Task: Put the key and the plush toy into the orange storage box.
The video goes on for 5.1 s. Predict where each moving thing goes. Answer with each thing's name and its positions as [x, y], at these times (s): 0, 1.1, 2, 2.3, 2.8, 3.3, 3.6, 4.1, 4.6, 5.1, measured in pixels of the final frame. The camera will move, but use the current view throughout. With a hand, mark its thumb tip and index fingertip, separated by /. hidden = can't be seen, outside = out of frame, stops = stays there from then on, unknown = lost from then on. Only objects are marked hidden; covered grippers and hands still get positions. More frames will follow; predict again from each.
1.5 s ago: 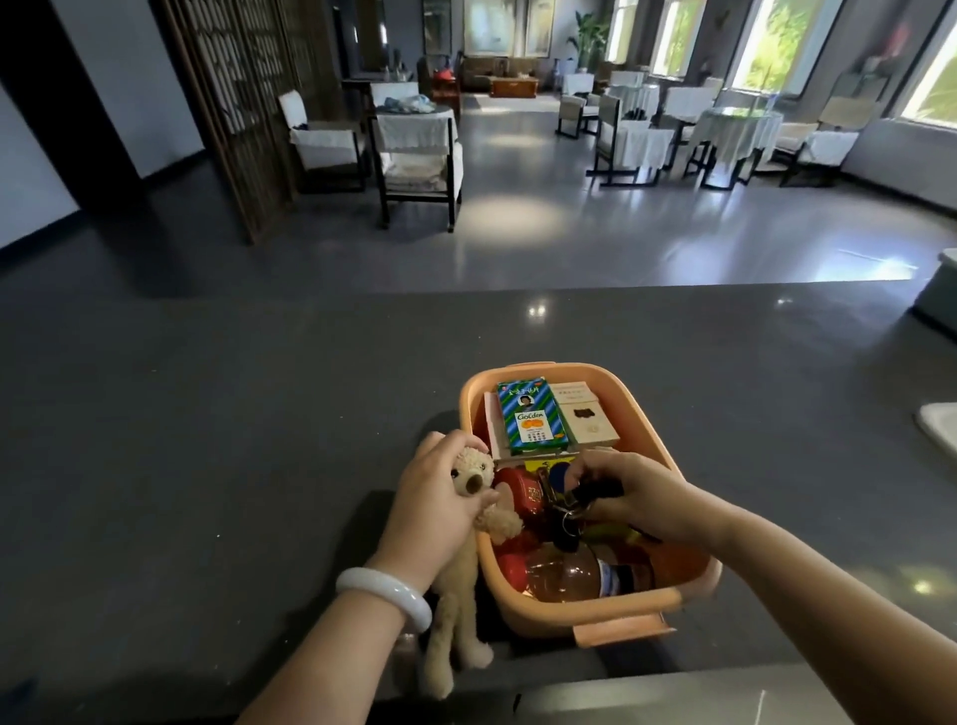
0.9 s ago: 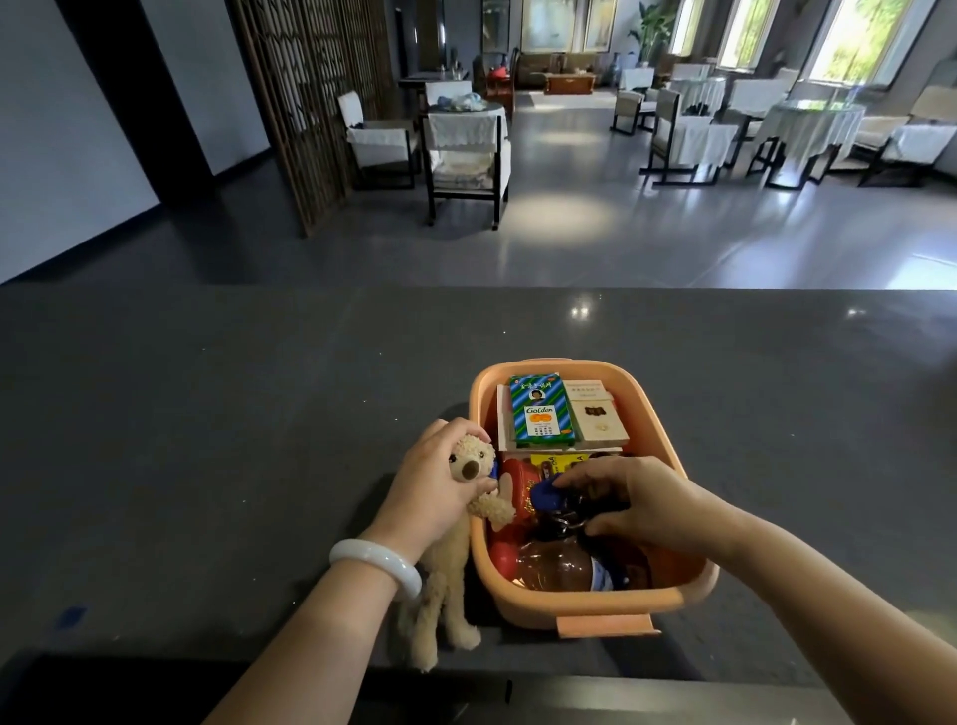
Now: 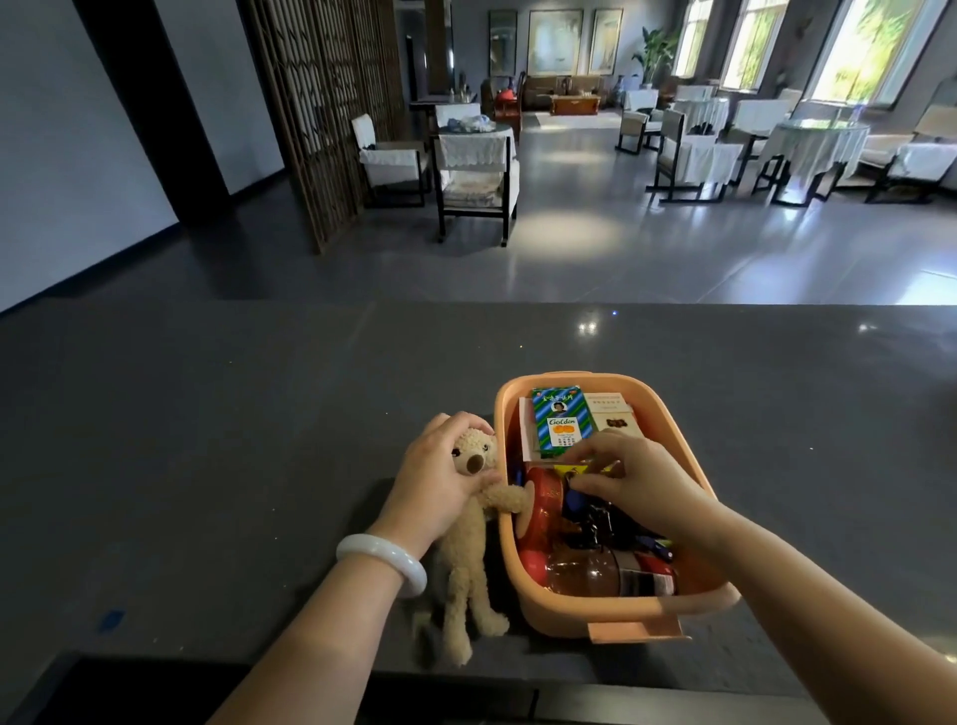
beige plush bear: [465, 531] [644, 451] [633, 567] [629, 567] [630, 569] [628, 563] stops
left hand: [505, 474]/[496, 434] [611, 402]/[568, 385] [594, 530]/[565, 490] [595, 543]/[558, 499] [606, 540]/[588, 479] [589, 507]/[592, 499] [577, 472]/[572, 466] [603, 483]/[596, 476] [566, 454]/[539, 393] [557, 450]/[544, 399]
right hand: [568, 478]/[560, 458] [649, 470]/[624, 414] [646, 523]/[636, 501] [643, 563]/[631, 514] [602, 515]/[598, 495] [621, 515]/[630, 501] [619, 513]/[628, 504] [621, 512]/[614, 502] [608, 443]/[620, 426] [601, 446]/[619, 403]

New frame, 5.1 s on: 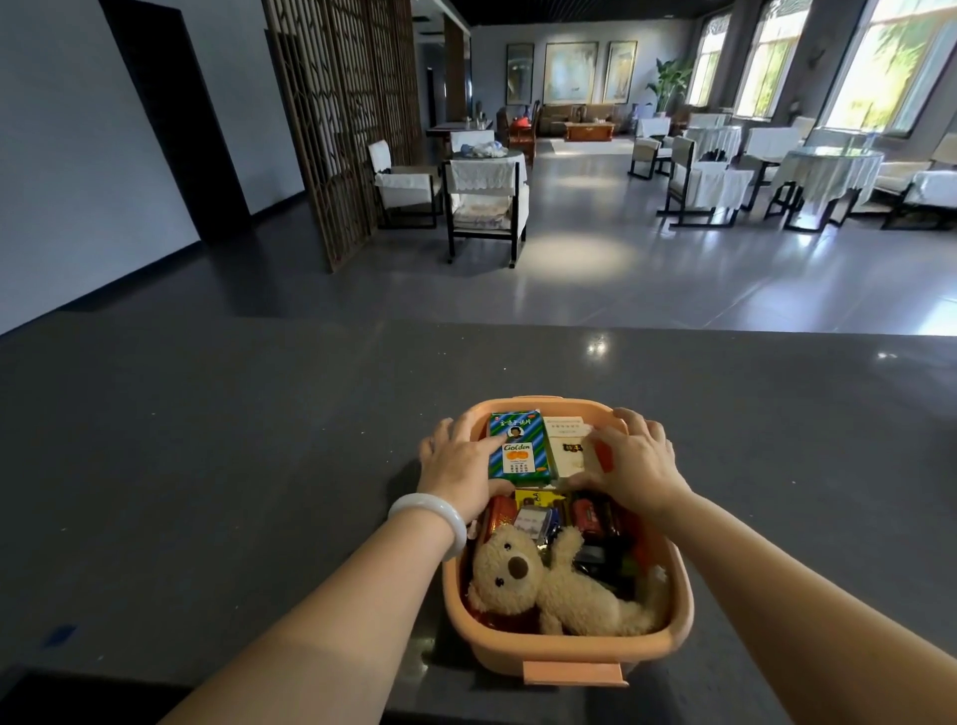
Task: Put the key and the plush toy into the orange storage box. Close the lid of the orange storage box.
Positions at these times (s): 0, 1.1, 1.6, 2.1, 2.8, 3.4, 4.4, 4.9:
left hand: [516, 479]/[508, 426] [503, 520]/[511, 489] [499, 524]/[510, 493] [533, 482]/[534, 460] outside outside outside outside
right hand: [560, 477]/[585, 432] [593, 514]/[577, 471] [593, 516]/[578, 472] [590, 501]/[581, 473] outside outside outside outside

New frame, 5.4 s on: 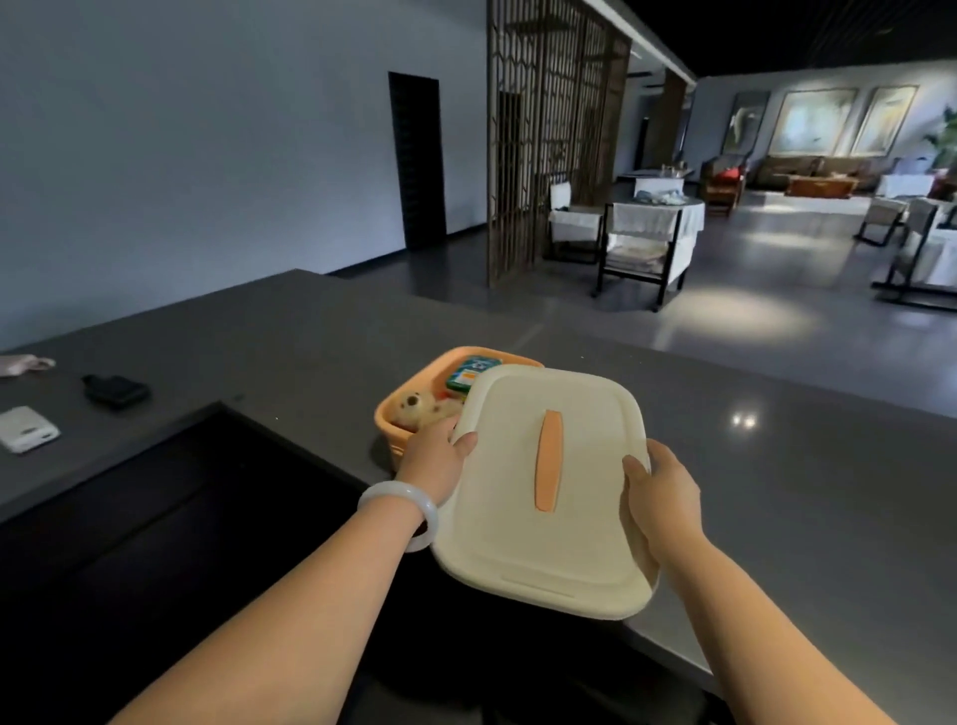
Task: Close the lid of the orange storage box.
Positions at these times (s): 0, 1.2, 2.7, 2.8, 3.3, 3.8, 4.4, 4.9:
orange storage box: [434, 411] [434, 411] [444, 437] [440, 432] [435, 422] stops
cream lid with orange handle: [549, 468] [481, 411] [470, 411] [465, 407] [457, 396] stops
left hand: [474, 428]/[480, 418] [421, 365]/[428, 372] [423, 347]/[423, 341] [411, 347]/[415, 335] [377, 391]/[394, 382] [357, 418]/[386, 391] [360, 415]/[384, 391] [369, 407]/[384, 393]
right hand: [638, 452]/[645, 437] [510, 389]/[515, 383] [498, 395]/[521, 414] [496, 377]/[526, 369] [403, 380]/[424, 362] stops

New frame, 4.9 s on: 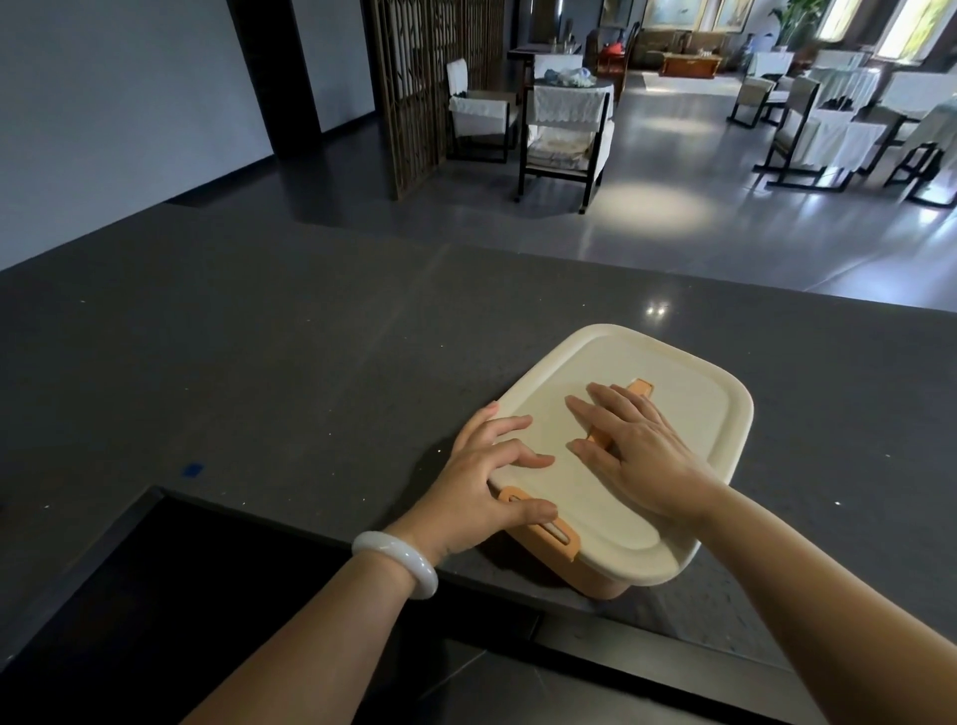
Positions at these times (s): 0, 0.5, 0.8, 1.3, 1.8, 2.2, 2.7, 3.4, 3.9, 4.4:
orange storage box: [609, 478] [609, 478] [612, 484] [612, 473] [592, 462] [598, 466] [598, 466] [590, 468] [587, 433] [589, 356]
cream lid with orange handle: [618, 428] [614, 425] [619, 438] [601, 437] [575, 436] [575, 438] [575, 436] [581, 436] [587, 408] [588, 338]
left hand: [555, 508]/[551, 465] [566, 474]/[550, 428] [547, 446]/[540, 401] [607, 450]/[588, 395] [642, 452]/[637, 399] [642, 456]/[636, 401] [643, 456]/[637, 401] [592, 426]/[573, 372] [535, 384]/[520, 348] [547, 305]/[534, 283]
right hand: [575, 439]/[570, 394] [572, 439]/[567, 394] [574, 438]/[584, 401] [660, 414]/[664, 377] [696, 422]/[757, 391] [716, 437]/[722, 450] [729, 442]/[731, 430] [707, 460]/[763, 418] [693, 418]/[738, 386] [672, 327]/[712, 309]

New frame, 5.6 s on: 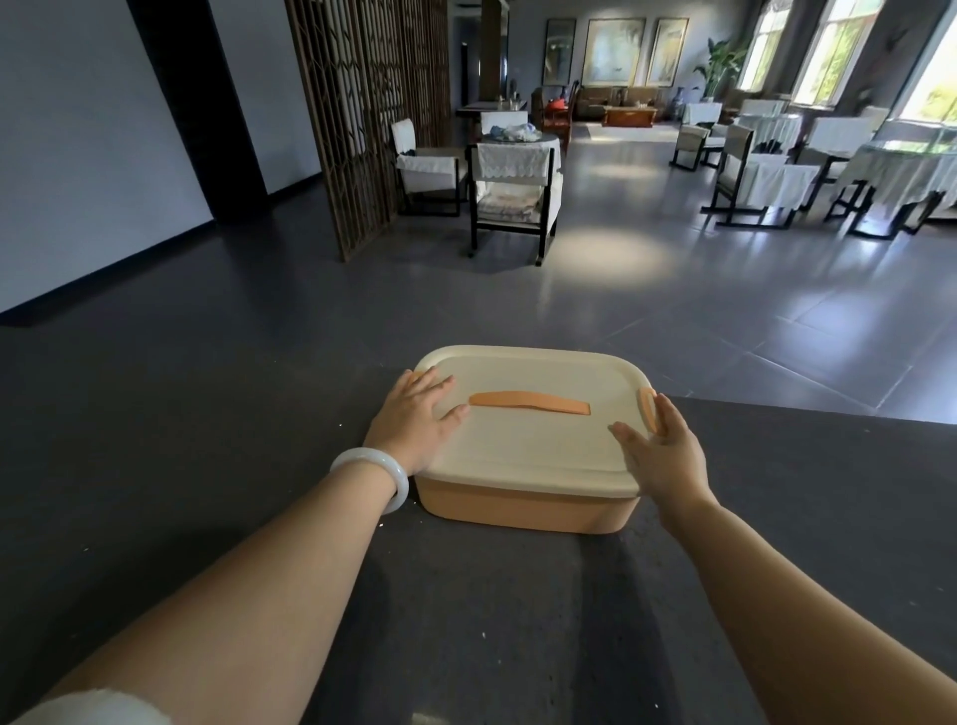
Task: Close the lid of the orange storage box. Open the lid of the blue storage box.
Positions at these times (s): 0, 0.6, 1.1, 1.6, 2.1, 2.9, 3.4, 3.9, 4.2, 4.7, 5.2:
left hand: [465, 402]/[449, 372] [509, 554]/[493, 489] outside unknown
right hand: [619, 421]/[662, 392] [715, 575]/[735, 582] outside unknown

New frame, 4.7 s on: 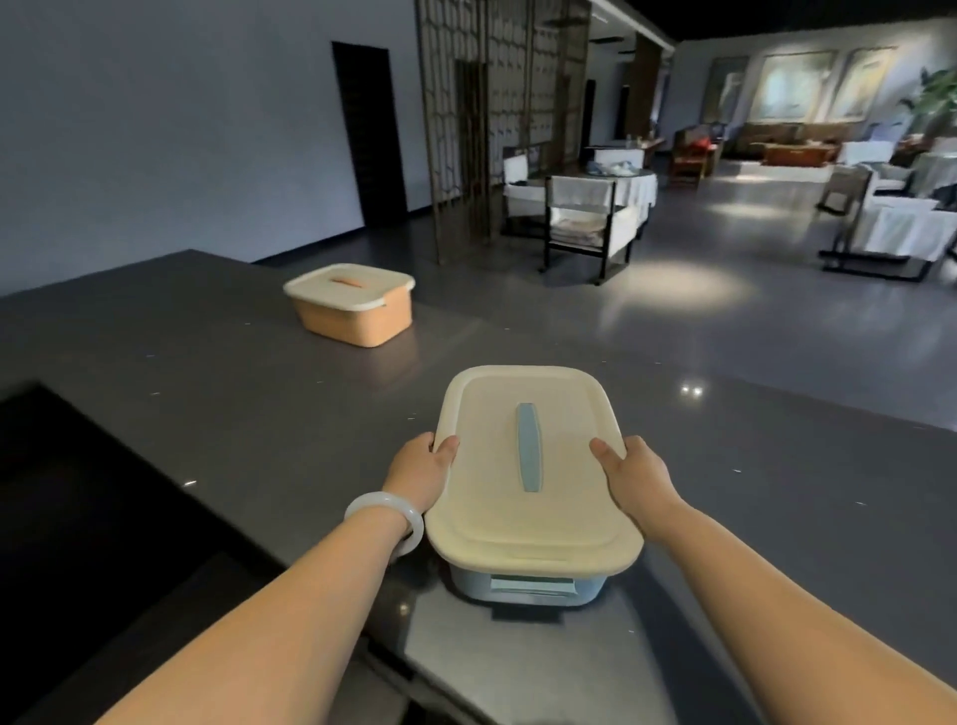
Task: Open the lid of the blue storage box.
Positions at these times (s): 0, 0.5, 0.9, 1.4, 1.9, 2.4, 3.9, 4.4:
blue storage box: [531, 504] [226, 502] [95, 443] [35, 390] [66, 334] [87, 311] [42, 277] [42, 277]
cream lid with blue handle: [529, 453] [229, 453] [96, 406] [54, 363] [91, 320] [128, 308] [129, 297] [168, 297]
left hand: [452, 433]/[447, 461] [140, 454]/[145, 474] outside/[7, 431] outside [30, 315]/[33, 329] [86, 297]/[87, 310] [91, 281]/[102, 271] [135, 277]/[148, 261]
right hand: [599, 435]/[613, 448] [288, 423]/[314, 435] [155, 376]/[187, 386] [99, 339]/[136, 347] [126, 304]/[151, 315] [150, 296]/[168, 306] [137, 290]/[164, 286] [162, 293]/[191, 290]

